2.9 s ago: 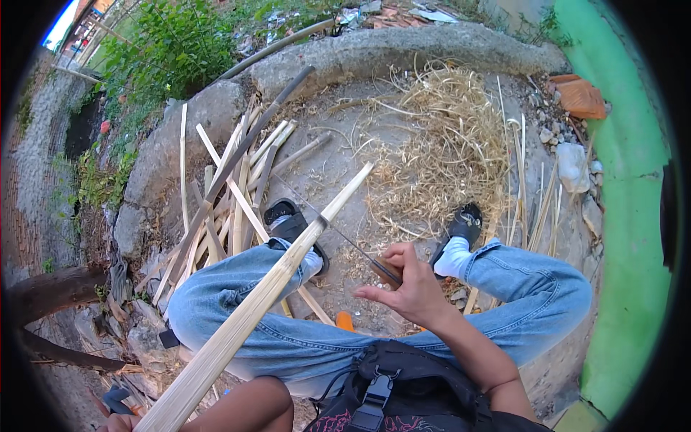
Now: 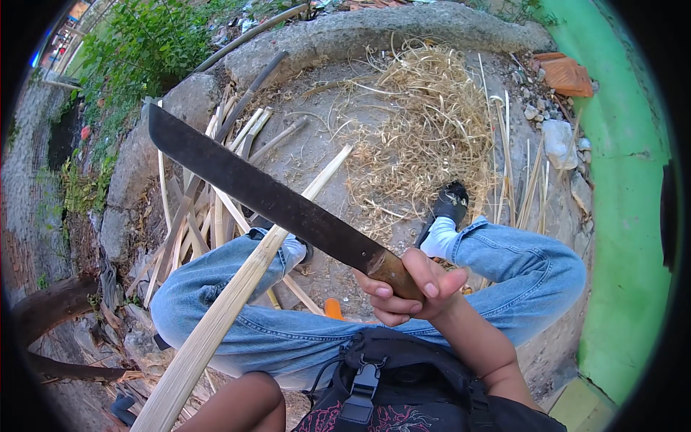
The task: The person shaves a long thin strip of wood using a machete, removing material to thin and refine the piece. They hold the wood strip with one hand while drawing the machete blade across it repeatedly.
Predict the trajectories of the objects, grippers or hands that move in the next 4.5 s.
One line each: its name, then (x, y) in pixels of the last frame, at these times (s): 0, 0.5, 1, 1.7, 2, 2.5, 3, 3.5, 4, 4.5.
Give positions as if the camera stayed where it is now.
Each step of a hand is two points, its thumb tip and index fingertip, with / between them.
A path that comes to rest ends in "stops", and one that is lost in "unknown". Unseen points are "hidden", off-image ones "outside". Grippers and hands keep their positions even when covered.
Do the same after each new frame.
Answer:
machete with wooden handle: (283, 205) (291, 251) (315, 238) (308, 242) (307, 254) (310, 242) (311, 244) (348, 222) (356, 217) (406, 175)
long tapered bamboo strip: hidden (232, 310) (228, 315) (225, 313) (228, 309) (226, 296) (225, 290) (219, 306) (214, 315) (213, 315)
right hand: (466, 266)/(434, 290) (350, 321)/(336, 277) (346, 278)/(368, 270) (344, 287)/(361, 290) (338, 294)/(356, 303) (342, 296)/(350, 298) (342, 287)/(353, 289) (354, 253)/(351, 263) (361, 272)/(342, 279) (354, 243)/(354, 242)

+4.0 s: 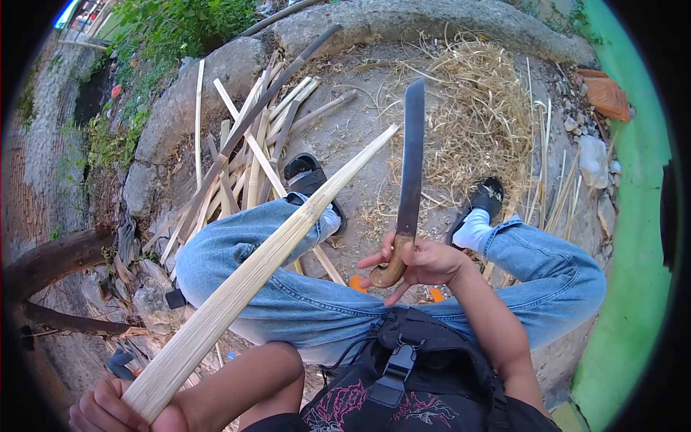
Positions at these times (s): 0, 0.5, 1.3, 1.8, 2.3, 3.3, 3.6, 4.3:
machete with wooden handle: (410, 189) (459, 157) (417, 198) (349, 195) (304, 218) (345, 223) (289, 221) (291, 218)
long tapered bamboo strip: (257, 270) (255, 271) (257, 267) (263, 267) (267, 256) (277, 243) (264, 235) (266, 248)
right hand: (409, 246)/(387, 251) (401, 217)/(399, 217) (421, 219)/(410, 197) (379, 262)/(388, 254) (360, 280)/(384, 277) (370, 267)/(381, 276) (356, 277)/(367, 275) (358, 269)/(366, 242)

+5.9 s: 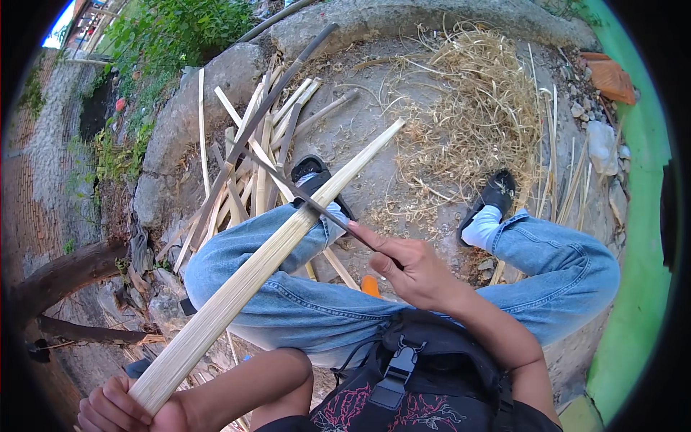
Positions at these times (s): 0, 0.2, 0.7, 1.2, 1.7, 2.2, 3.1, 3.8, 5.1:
machete with wooden handle: (322, 211) (306, 216) (310, 206) (313, 216) (342, 212) (330, 192) (313, 206) (386, 168) (397, 197)
long tapered bamboo strip: (266, 260) (265, 261) (268, 258) (265, 259) (266, 257) (263, 257) (259, 249) (265, 222) (305, 314)
right hand: (367, 263)/(353, 223) (369, 261)/(350, 230) (360, 277)/(342, 238) (364, 272)/(344, 240) (368, 257)/(355, 217) (374, 259)/(353, 216) (374, 248)/(352, 210) (399, 222)/(396, 186) (413, 234)/(421, 239)

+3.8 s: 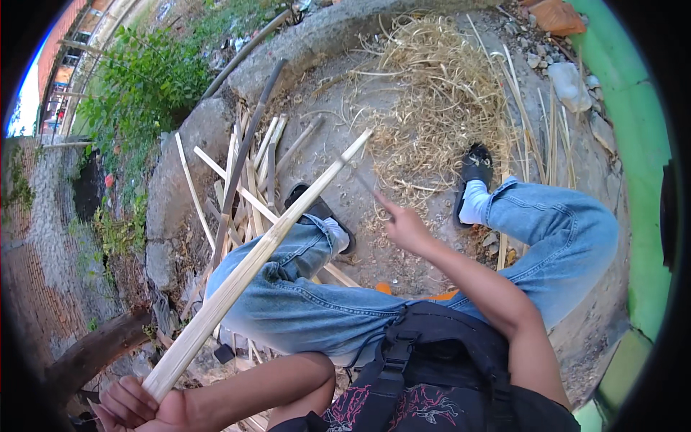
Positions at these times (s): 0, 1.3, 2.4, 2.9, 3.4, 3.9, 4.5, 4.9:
machete with wooden handle: (362, 180) (379, 203) (350, 219) (373, 204) (391, 188) (397, 197) (319, 270) (309, 264)
long tapered bamboo strip: (257, 257) (304, 323) (272, 300) (267, 291) (263, 287) (262, 291) (266, 306) (285, 324)
right hand: (387, 225)/(375, 193) (403, 232)/(414, 234) (386, 237)/(393, 241) (390, 226)/(397, 230) (404, 216)/(408, 216) (406, 215)/(412, 213) (364, 287)/(373, 285) (372, 297)/(383, 296)

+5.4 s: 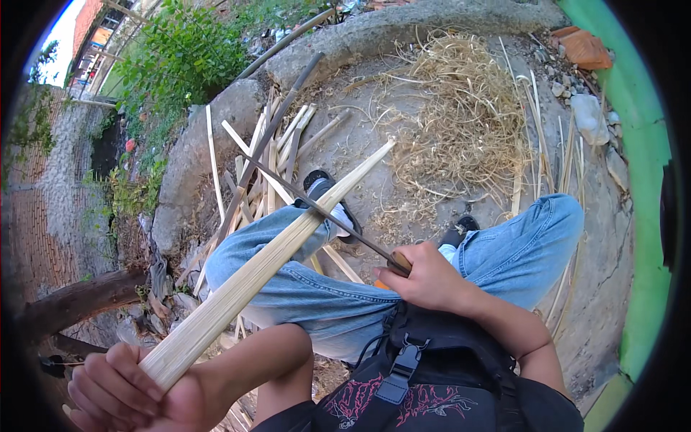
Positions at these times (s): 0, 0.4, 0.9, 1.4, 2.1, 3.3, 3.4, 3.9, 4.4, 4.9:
machete with wooden handle: (329, 216) (284, 244) (349, 214) (330, 203) (350, 225) (321, 224) (360, 200) (360, 206) (312, 211) (337, 233)
long tapered bamboo strip: (272, 257) (284, 261) (289, 258) (283, 261) (284, 264) (279, 256) (276, 249) (275, 248) (281, 247) (287, 261)
right hand: (379, 268)/(403, 273) (364, 276)/(378, 279) (373, 255)/(379, 258) (368, 256)/(379, 259) (389, 257)/(399, 260) (386, 260)/(391, 259) (392, 252)/(397, 253) (394, 234)/(399, 237) (376, 261)/(390, 264) (382, 268)/(392, 269)

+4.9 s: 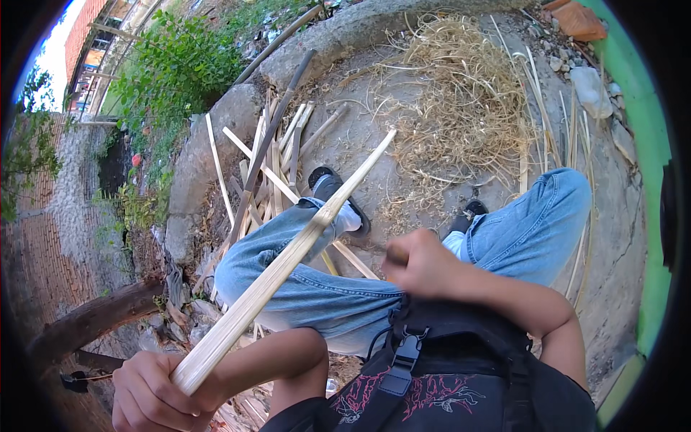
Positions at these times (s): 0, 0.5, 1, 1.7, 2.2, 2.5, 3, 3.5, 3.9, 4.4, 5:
machete with wooden handle: (340, 229) (370, 195) (284, 221) (335, 208) (371, 180) (307, 196) (356, 202) (398, 164) (398, 169) (415, 165) (370, 166)
long tapered bamboo strip: (287, 260) (278, 252) (264, 241) (253, 230) (255, 222) (256, 225) (257, 238) (243, 236) (267, 239) (275, 225) (237, 213)
left hand: outside (98, 409)/(155, 427) (89, 385)/(127, 395) (85, 350)/(114, 369) (88, 335)/(113, 356) (84, 341)/(112, 363) (83, 363)/(125, 381) (85, 374)/(134, 390) (83, 383)/(130, 401) (73, 373)/(110, 383) (78, 324)/(92, 333)
right hand: (387, 260)/(397, 261) (393, 240)/(404, 246) (363, 253)/(373, 253) (376, 220)/(379, 223) (389, 205)/(394, 209) (362, 235)/(370, 237) (382, 218)/(390, 221) (406, 190)/(416, 197) (410, 195)/(416, 197) (419, 182)/(425, 184) (392, 196)/(399, 197)

